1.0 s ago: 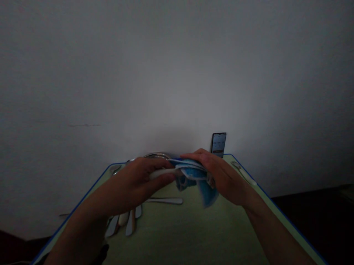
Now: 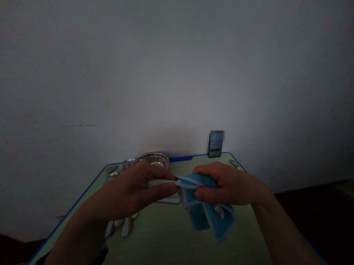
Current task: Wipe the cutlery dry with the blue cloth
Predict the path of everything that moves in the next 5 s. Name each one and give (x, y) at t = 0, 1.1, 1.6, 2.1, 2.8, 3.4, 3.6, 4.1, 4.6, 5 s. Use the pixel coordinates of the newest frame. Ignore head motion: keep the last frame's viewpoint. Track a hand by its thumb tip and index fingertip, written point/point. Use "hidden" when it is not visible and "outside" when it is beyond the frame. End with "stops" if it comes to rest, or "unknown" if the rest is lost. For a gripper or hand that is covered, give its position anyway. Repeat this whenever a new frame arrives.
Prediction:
blue cloth: (206, 205) (197, 186) (205, 197) (204, 202) (193, 170) (205, 170) (205, 170) (204, 158) (173, 179) (189, 186)
white-handled fork: (177, 183) (171, 178) (171, 180) (170, 181) (162, 168) (161, 179) (158, 178) (156, 179) (158, 176) (159, 173)
left hand: (174, 187)/(178, 189) (165, 183)/(172, 179) unknown
right hand: (197, 198)/(199, 194) (191, 166)/(182, 157) (186, 184)/(188, 178) (193, 192)/(183, 178) (196, 159)/(188, 141) (202, 151)/(196, 150) (203, 150)/(197, 150) (210, 142)/(204, 140) (209, 162)/(197, 191) (181, 178)/(182, 179)

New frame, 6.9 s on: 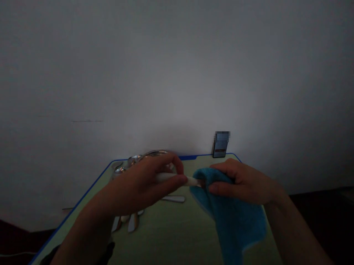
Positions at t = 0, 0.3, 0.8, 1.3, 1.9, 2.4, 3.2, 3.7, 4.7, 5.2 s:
blue cloth: (231, 210) (226, 206) (206, 177) (218, 161) (203, 191) (208, 193) (204, 172) (200, 203) (227, 207) (219, 207)
white-handled fork: (186, 180) (188, 177) (183, 162) (171, 158) (185, 165) (188, 174) (176, 178) (183, 172) (179, 182) (180, 183)
left hand: (186, 179)/(182, 176) (185, 176)/(183, 168) (170, 166)/(176, 156) (158, 161)/(162, 156) (179, 163)/(182, 159) (180, 178)/(179, 184) (178, 180)/(173, 183) (184, 174)/(181, 175) (173, 186)/(169, 193) (179, 187)/(171, 193)
right hand: (210, 191)/(208, 192) (209, 185)/(211, 188) (204, 169)/(203, 175) (225, 148)/(228, 161) (193, 182)/(197, 182) (193, 182)/(200, 181) (205, 156)/(204, 157) (185, 185)/(183, 176) (209, 183)/(214, 188) (199, 184)/(205, 185)

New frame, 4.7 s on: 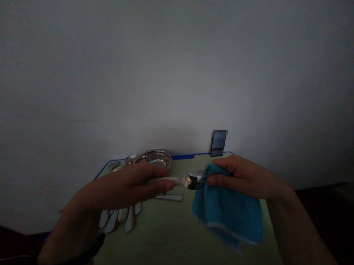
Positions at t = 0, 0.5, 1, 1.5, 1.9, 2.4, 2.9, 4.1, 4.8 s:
blue cloth: (227, 205) (218, 205) (211, 183) (200, 195) (196, 192) (200, 201) (208, 206) (205, 197) (206, 188)
left hand: (172, 185)/(167, 192) (177, 186)/(170, 193) (175, 185)/(167, 195) (178, 182)/(168, 193) (177, 186)/(173, 196) (181, 182)/(170, 194) (183, 182)/(173, 195) (179, 175)/(178, 177) (180, 183)/(180, 178)
right hand: (209, 182)/(213, 186) (198, 182)/(204, 183) (206, 168)/(196, 172) (193, 181)/(180, 168) (193, 176)/(179, 168) (191, 193)/(199, 190) (193, 188)/(197, 191) (195, 183)/(194, 181) (196, 162)/(200, 176)

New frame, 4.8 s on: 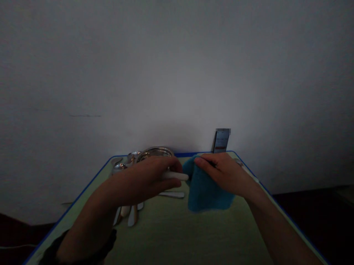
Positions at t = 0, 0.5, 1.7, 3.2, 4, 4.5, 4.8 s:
blue cloth: (206, 187) (204, 198) (206, 197) (209, 198) (207, 206) (205, 196) (203, 196)
left hand: (180, 180)/(180, 176) (177, 179)/(178, 174) (182, 180)/(171, 189) unknown
right hand: (196, 161)/(200, 174) (197, 188)/(188, 174) (193, 178)/(191, 177) (193, 180)/(192, 178) (193, 186)/(188, 184) (189, 176)/(192, 178) (194, 175)/(193, 178)

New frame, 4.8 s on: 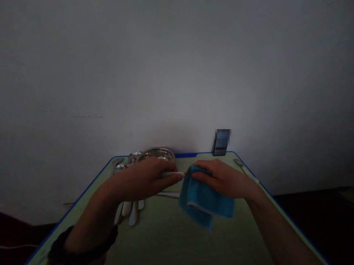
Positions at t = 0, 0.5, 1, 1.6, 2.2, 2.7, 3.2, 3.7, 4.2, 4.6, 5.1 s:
blue cloth: (204, 197) (204, 186) (206, 195) (210, 197) (211, 197) (212, 199) (204, 187) (204, 184) (201, 185) (202, 189) (205, 196)
left hand: (183, 175)/(173, 184) (185, 175)/(174, 184) (185, 175)/(170, 186) (187, 177)/(170, 188) (187, 177)/(171, 189) (187, 178)/(171, 190) (185, 177)/(170, 187) (185, 176)/(172, 185) (182, 175)/(170, 186) (183, 178)/(171, 188) (185, 181)/(172, 191)
right hand: (194, 176)/(194, 178) (196, 170)/(194, 168) (194, 173)/(196, 175) (195, 176)/(195, 177) (197, 171)/(198, 176) (195, 176)/(196, 178) (201, 178)/(196, 175) (195, 171)/(201, 173) (197, 171)/(197, 174) (192, 179)/(189, 180) (191, 183)/(197, 186)

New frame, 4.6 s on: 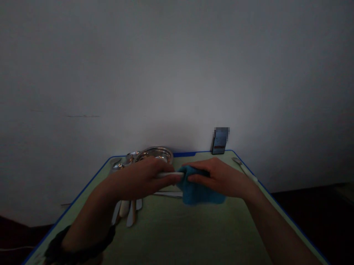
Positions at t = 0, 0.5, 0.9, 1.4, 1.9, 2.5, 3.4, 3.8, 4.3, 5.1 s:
blue cloth: (200, 188) (204, 195) (204, 196) (207, 188) (206, 193) (207, 188) (197, 143) (198, 135) (193, 135) (198, 148)
white-handled fork: (178, 174) (180, 176) (181, 176) (185, 168) (183, 170) (185, 167) (178, 131) (181, 126) (180, 132) (182, 137)
left hand: (182, 177)/(169, 188) (184, 180)/(170, 191) (185, 180)/(170, 192) (172, 171)/(176, 168) (178, 173)/(179, 172) (174, 167)/(178, 163) (164, 117)/(165, 131) (180, 125)/(175, 126) (178, 132)/(175, 134) (182, 138)/(178, 141)
right hand: (191, 179)/(187, 179) (189, 182)/(195, 185) (194, 181)/(190, 183) (197, 172)/(198, 174) (193, 175)/(198, 178) (197, 173)/(199, 175) (196, 122)/(197, 132) (197, 119)/(197, 128) (193, 121)/(195, 127) (193, 132)/(199, 138)

